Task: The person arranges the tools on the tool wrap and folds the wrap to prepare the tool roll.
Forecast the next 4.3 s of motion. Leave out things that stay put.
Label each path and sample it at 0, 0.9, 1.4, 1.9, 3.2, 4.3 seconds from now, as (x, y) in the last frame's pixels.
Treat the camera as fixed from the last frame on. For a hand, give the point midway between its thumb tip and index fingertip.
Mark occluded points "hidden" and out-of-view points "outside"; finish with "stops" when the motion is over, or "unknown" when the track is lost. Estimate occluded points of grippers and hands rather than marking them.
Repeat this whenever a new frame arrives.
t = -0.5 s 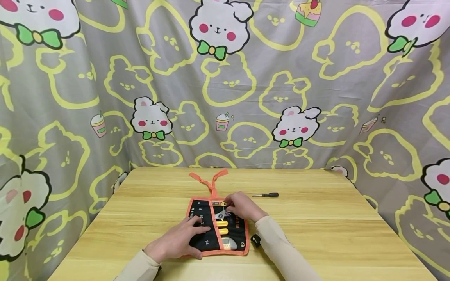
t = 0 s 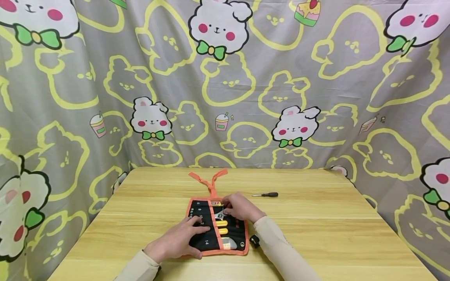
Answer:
black-handled screwdriver: (268, 194) (268, 194) (268, 194) (268, 194) (265, 196) (258, 191)
right hand: (221, 210) (220, 208) (232, 199) (255, 189) (272, 199) (263, 193)

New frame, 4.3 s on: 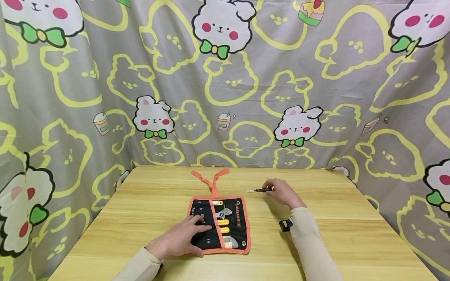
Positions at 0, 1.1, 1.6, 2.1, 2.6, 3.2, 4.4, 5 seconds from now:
black-handled screwdriver: (262, 190) (244, 193) (242, 196) (236, 202) (234, 203) (230, 205) stops
right hand: (265, 193) (250, 195) (248, 198) (242, 203) (238, 205) (234, 206) (238, 207) (234, 207)

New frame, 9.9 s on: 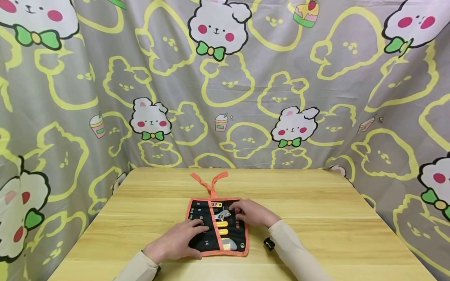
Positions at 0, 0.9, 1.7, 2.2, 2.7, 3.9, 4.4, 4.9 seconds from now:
black tool wrap with orange trim and ties: (217, 227) (230, 228) (237, 226) (236, 223) (235, 223) (234, 221) (236, 227) (237, 231)
yellow utility knife: (216, 205) (216, 205) (216, 205) (216, 205) (216, 205) (216, 205) (239, 218) (239, 225)
left hand: (207, 245) (221, 249) (221, 254) (218, 243) (219, 239) (216, 237) (219, 239) (219, 234)
right hand: (232, 215) (245, 255) (252, 253) (249, 239) (249, 238) (250, 235) (252, 237) (258, 233)

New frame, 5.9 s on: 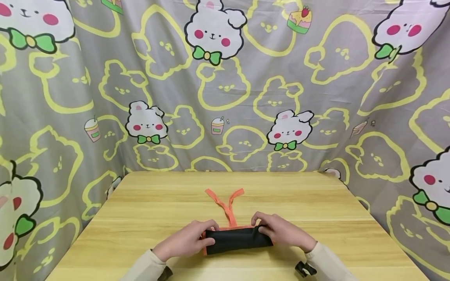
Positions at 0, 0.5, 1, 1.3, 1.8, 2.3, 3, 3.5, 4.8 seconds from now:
right hand: (255, 230) (258, 228) (255, 238) (252, 240) (252, 243) (253, 246) (252, 232) (253, 245) (251, 229)

